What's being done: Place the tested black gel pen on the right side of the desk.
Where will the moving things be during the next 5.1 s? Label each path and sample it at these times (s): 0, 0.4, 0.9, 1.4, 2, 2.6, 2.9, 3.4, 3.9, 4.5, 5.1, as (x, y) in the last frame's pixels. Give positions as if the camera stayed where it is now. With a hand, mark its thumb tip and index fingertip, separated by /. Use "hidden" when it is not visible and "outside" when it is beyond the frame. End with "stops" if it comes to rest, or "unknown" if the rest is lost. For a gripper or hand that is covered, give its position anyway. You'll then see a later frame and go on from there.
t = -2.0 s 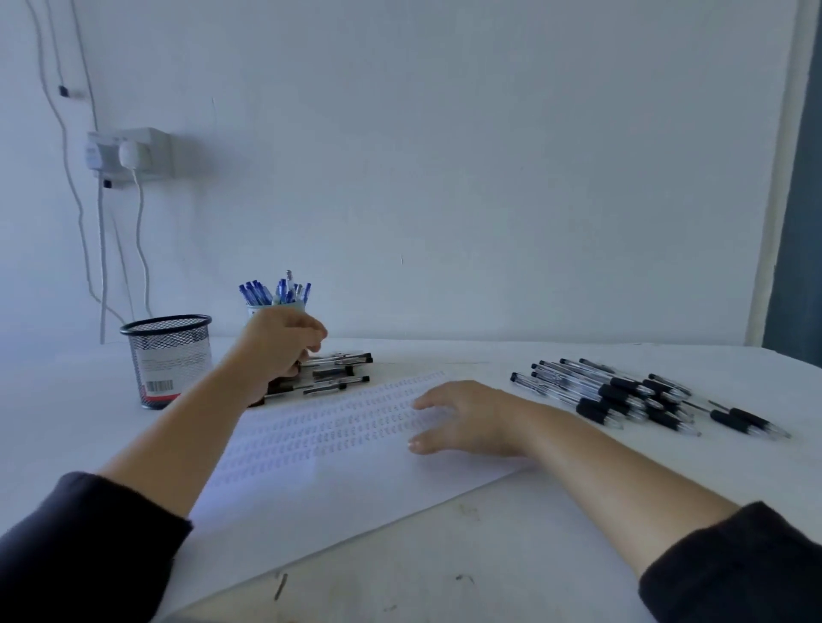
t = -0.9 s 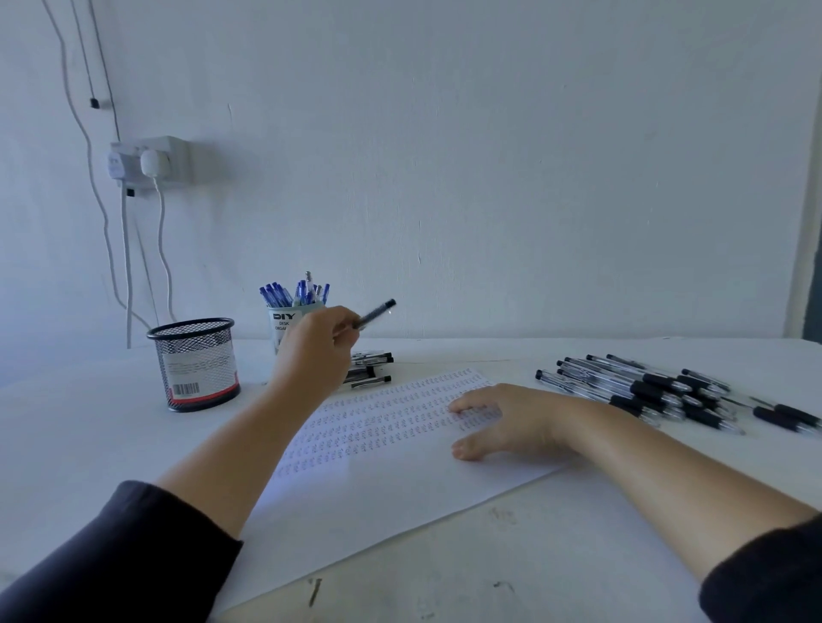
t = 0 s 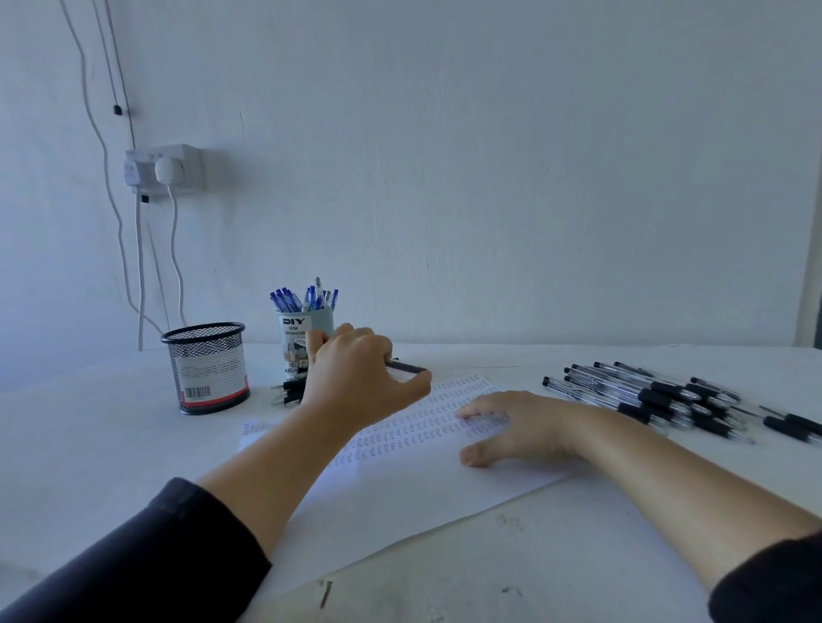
black gel pen with clear barrel: (375, 361) (370, 346) (404, 370) (417, 379) (417, 381) (416, 380) (418, 380) (418, 381) (418, 380) (384, 369) (375, 369)
left hand: (431, 372)/(378, 378) (396, 327)/(406, 325) (449, 385)/(447, 385) (454, 415)/(455, 406) (452, 416)/(455, 413) (450, 414)/(453, 411) (453, 417)/(455, 414) (453, 418)/(455, 414) (453, 417)/(457, 414) (431, 370)/(433, 382) (373, 347)/(389, 350)
right hand: (451, 460)/(447, 408) (477, 465)/(470, 401) (477, 464)/(473, 391) (477, 461)/(472, 398) (479, 461)/(474, 403) (478, 462)/(474, 403) (477, 461)/(473, 402) (478, 462)/(473, 403) (478, 461)/(474, 402) (477, 461)/(473, 402) (487, 410)/(492, 382)

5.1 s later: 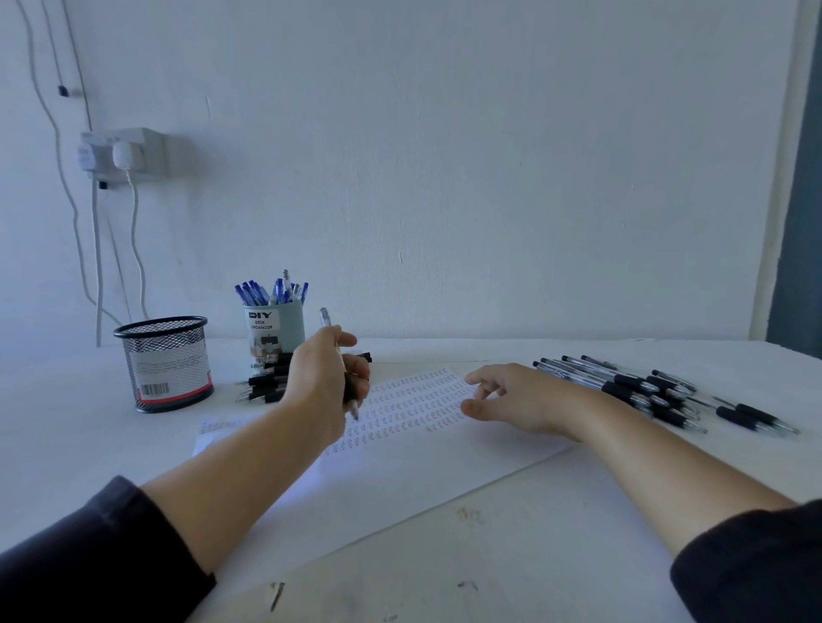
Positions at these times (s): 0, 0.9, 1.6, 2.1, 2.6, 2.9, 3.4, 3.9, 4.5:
black gel pen with clear barrel: (340, 364) (409, 370) (581, 367) (598, 380) hidden hidden hidden hidden hidden
left hand: (338, 341)/(355, 344) (395, 355)/(371, 343) (401, 362)/(395, 356) (402, 374)/(406, 374) (367, 330)/(375, 329) (313, 341)/(325, 338) (334, 369)/(335, 355) (311, 343)/(318, 345) (389, 364)/(333, 373)
right hand: (454, 404)/(460, 376) (434, 373)/(430, 357) (610, 373)/(604, 371) (577, 377)/(583, 376) (426, 444)/(430, 399) stops

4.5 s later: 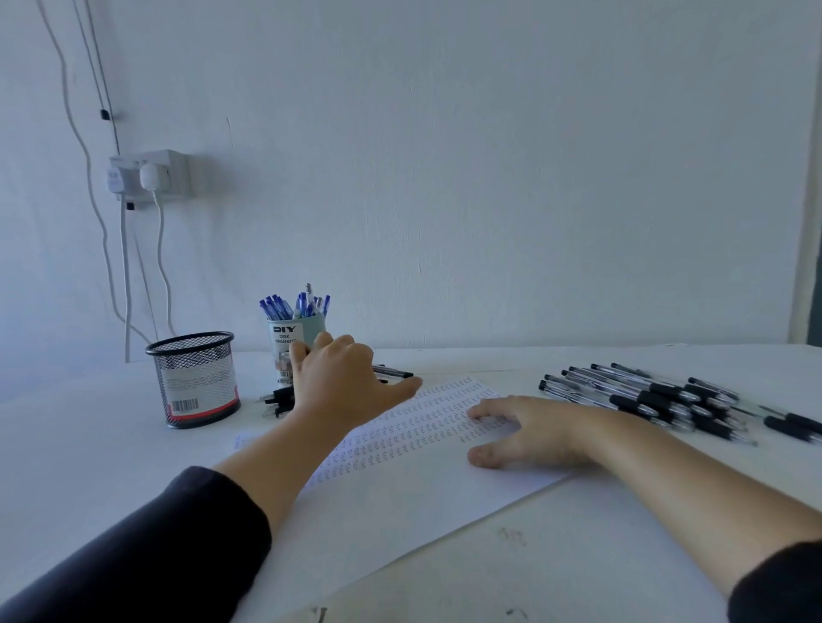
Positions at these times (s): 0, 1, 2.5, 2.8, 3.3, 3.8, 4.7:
black gel pen with clear barrel: (357, 365) (364, 337) (415, 383) stops
left hand: (416, 377)/(360, 387) (373, 301)/(410, 345) (452, 423)/(453, 419) (453, 424)/(455, 421) (451, 423)/(454, 420) (452, 424)/(454, 422) (454, 427)/(459, 425)
right hand: (462, 456)/(459, 406) (465, 454)/(460, 409) (481, 459)/(467, 410) (482, 459)/(467, 411) (482, 460)/(466, 411) (483, 461)/(467, 412) (479, 456)/(467, 409)

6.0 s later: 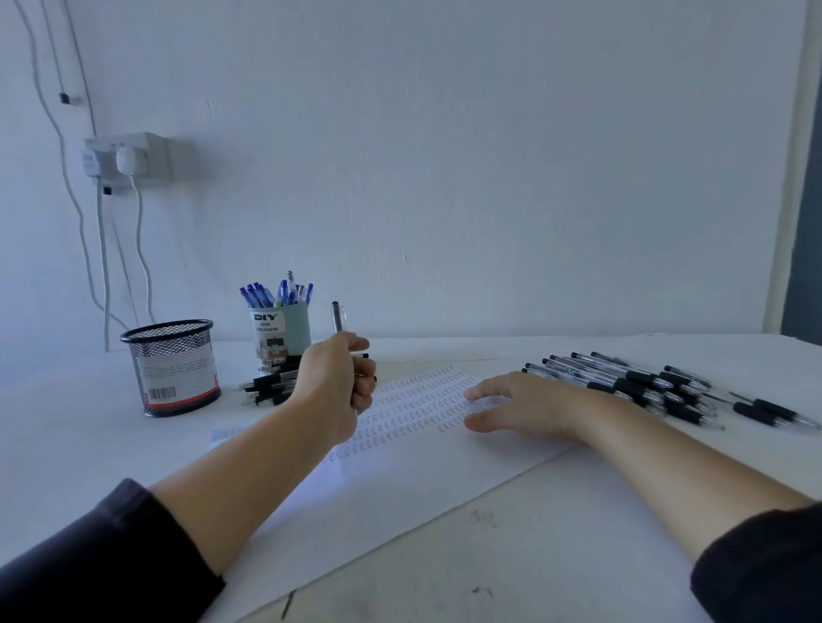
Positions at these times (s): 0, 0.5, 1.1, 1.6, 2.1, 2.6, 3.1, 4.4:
black gel pen with clear barrel: (345, 358) (344, 361) (351, 358) (368, 343) (430, 364) (617, 373) hidden hidden
left hand: (355, 348)/(369, 347) (347, 334)/(373, 351) (364, 323)/(397, 361) (362, 322)/(384, 348) (422, 334)/(436, 354) (355, 318)/(416, 350) (368, 315)/(425, 358) (290, 308)/(300, 315)
right hand: (460, 419)/(457, 391) (460, 419)/(458, 393) (458, 420)/(457, 394) (461, 390)/(463, 405) (448, 378)/(456, 388) (628, 372)/(619, 364) (508, 371)/(509, 348) (444, 446)/(434, 401)

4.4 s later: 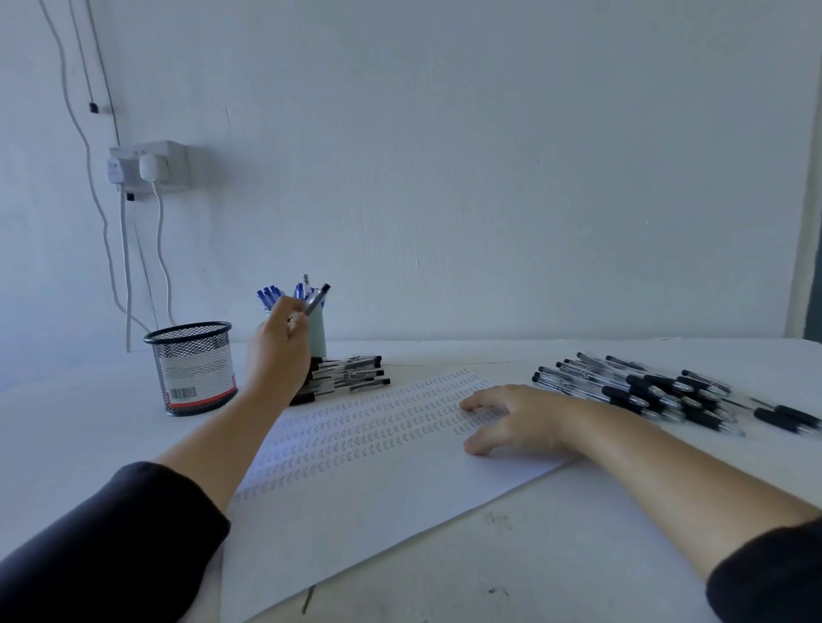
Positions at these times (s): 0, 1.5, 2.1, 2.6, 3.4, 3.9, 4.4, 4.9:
black gel pen with clear barrel: (301, 320) (388, 361) (397, 371) (402, 372) stops
left hand: (307, 311)/(317, 318) (442, 372)/(441, 390) (450, 403)/(444, 399) (439, 412)/(441, 409) stops
right hand: (459, 449)/(448, 404) (464, 446)/(461, 385) (460, 441)/(459, 393) stops

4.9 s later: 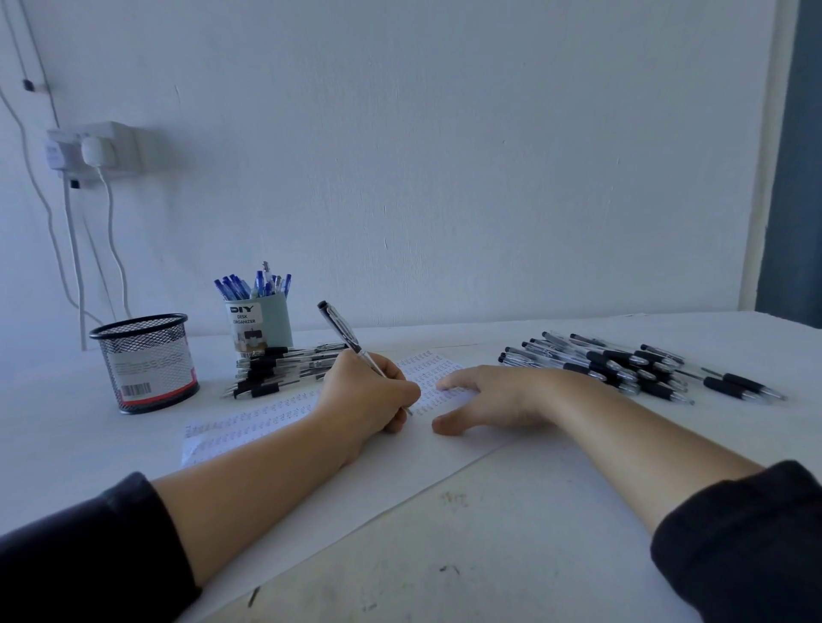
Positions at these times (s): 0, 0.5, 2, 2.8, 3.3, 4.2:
black gel pen with clear barrel: (366, 357) (368, 359) (325, 345) (376, 360) (413, 348) (567, 350)
left hand: (403, 397)/(404, 397) (405, 397)/(407, 398) (314, 313)/(335, 325) (358, 337)/(337, 323) (388, 339)/(363, 321) (348, 334)/(343, 327)
right hand: (428, 424)/(430, 379) (428, 423)/(430, 378) (431, 423)/(431, 381) (419, 396)/(423, 356) (441, 353)/(442, 362) (570, 350)/(563, 342)

